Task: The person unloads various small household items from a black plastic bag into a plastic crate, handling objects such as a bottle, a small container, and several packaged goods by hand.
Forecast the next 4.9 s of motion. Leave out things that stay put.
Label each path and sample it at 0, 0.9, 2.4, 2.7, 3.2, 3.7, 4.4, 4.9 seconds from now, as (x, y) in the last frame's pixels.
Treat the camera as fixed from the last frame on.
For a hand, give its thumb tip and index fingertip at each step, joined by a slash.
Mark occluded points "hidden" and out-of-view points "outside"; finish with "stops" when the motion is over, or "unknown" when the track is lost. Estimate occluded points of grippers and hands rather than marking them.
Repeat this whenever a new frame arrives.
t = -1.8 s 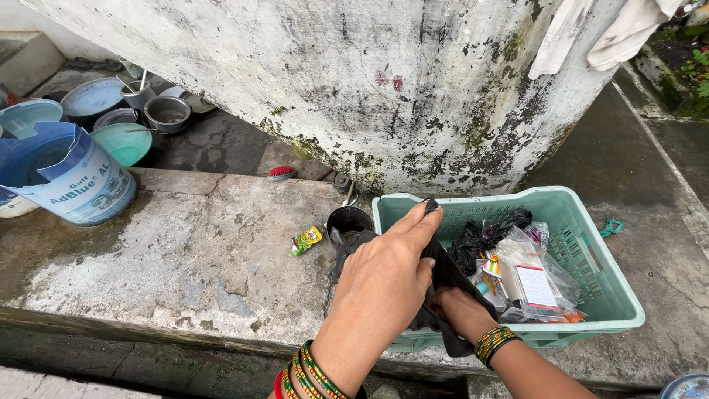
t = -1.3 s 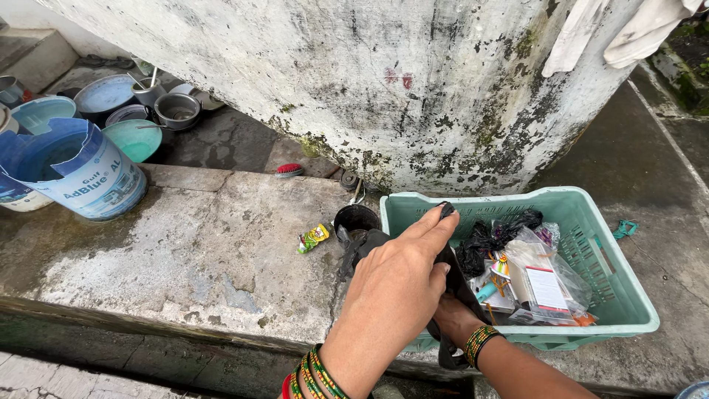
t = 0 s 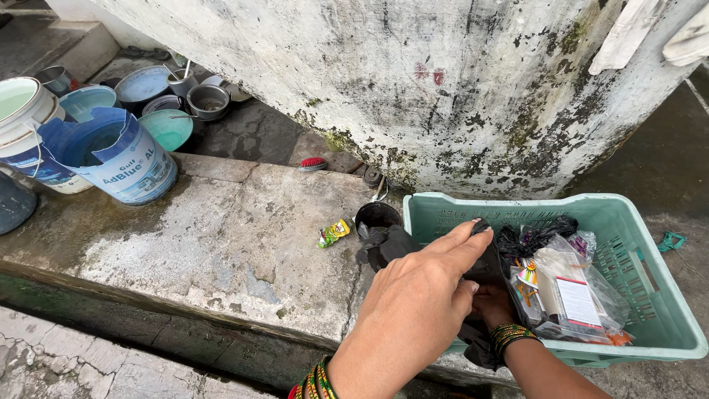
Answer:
black plastic bag: (483, 283) (462, 299) (476, 297) (476, 297) (479, 298) (499, 298) (502, 295) (501, 292)
left hand: (467, 290)/(481, 233) (450, 263)/(459, 207) (449, 255)/(460, 197) (449, 256)/(459, 200) (453, 257)/(464, 194) (464, 256)/(476, 190) stops
right hand: (466, 292)/(466, 292) (467, 269)/(466, 256) (569, 312)/(575, 308) (562, 319)/(567, 313) (560, 317)/(558, 312) stops

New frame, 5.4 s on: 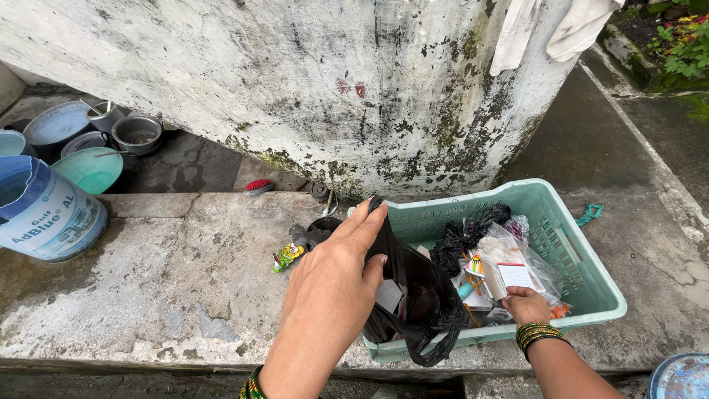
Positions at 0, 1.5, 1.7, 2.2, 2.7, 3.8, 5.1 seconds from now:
black plastic bag: (415, 294) (385, 286) (385, 287) (385, 292) (387, 298) (391, 296) (383, 287)
beige cardboard piece: (494, 284) (474, 290) stops
left hand: (378, 261)/(380, 199) (365, 269)/(368, 206) (364, 271)/(367, 208) (365, 278)/(367, 216) (366, 285)/(369, 224) (372, 284)/(373, 222) (365, 276)/(365, 212)
right hand: (506, 296)/(506, 288) (416, 309)/(404, 291) (415, 312)/(402, 293) (417, 316)/(400, 296) (426, 316)/(401, 300) (418, 299)/(420, 299) (406, 285)/(404, 277)

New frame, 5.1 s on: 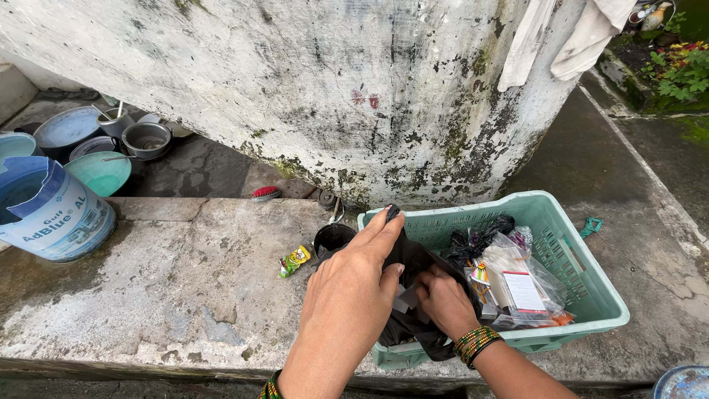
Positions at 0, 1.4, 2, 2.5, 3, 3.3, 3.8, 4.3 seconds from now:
black plastic bag: (414, 283) (426, 305) (431, 300) (432, 299) (431, 300) (431, 300) (430, 300) (417, 297)
torn beige cardboard piece: (411, 294) (443, 266) (491, 263) (499, 297) (497, 285) (500, 286) (498, 284) (496, 296)
right hand: (421, 290)/(418, 282) (477, 258)/(476, 251) (520, 272)/(525, 268) (518, 304)/(518, 300) (508, 300)/(511, 289) (501, 304)/(505, 287) (496, 299)/(502, 278) (437, 285)/(427, 291)

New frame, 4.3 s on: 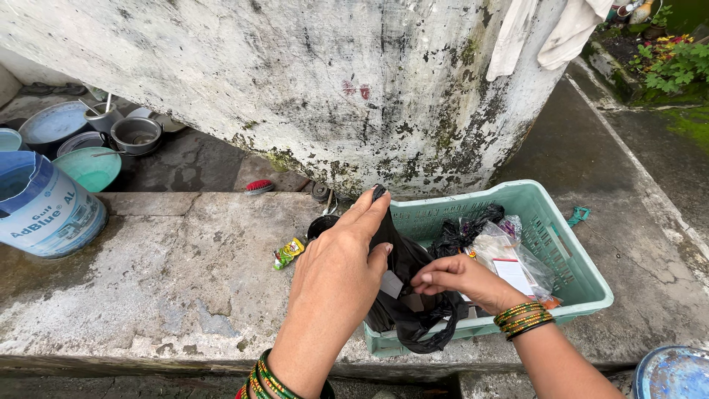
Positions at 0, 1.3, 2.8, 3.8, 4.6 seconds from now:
black plastic bag: (407, 279) (408, 280) (388, 268) (362, 254) (302, 241)
beige cardboard piece: (413, 303) hidden (400, 291) (394, 277) (346, 272)
left hand: (385, 252)/(384, 189) (394, 268)/(395, 211) (374, 236)/(373, 179) (344, 191)/(339, 129) (262, 170)/(257, 109)
right hand: (427, 273)/(418, 279) (418, 302)/(413, 299) (418, 278)/(404, 269) (413, 260)/(408, 257) (364, 258)/(360, 250)

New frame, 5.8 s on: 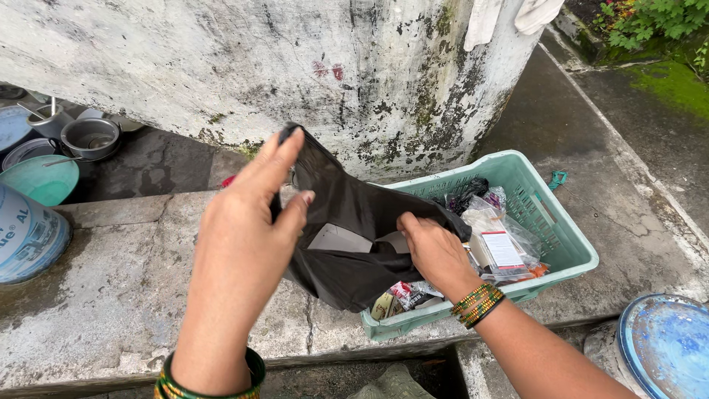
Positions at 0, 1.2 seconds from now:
black plastic bag: (349, 227) (390, 237)
beige cardboard piece: (393, 242) (437, 219)
left hand: (307, 198)/(298, 130) (352, 201)/(347, 126)
right hand: (410, 230)/(404, 225) (460, 222)/(456, 206)

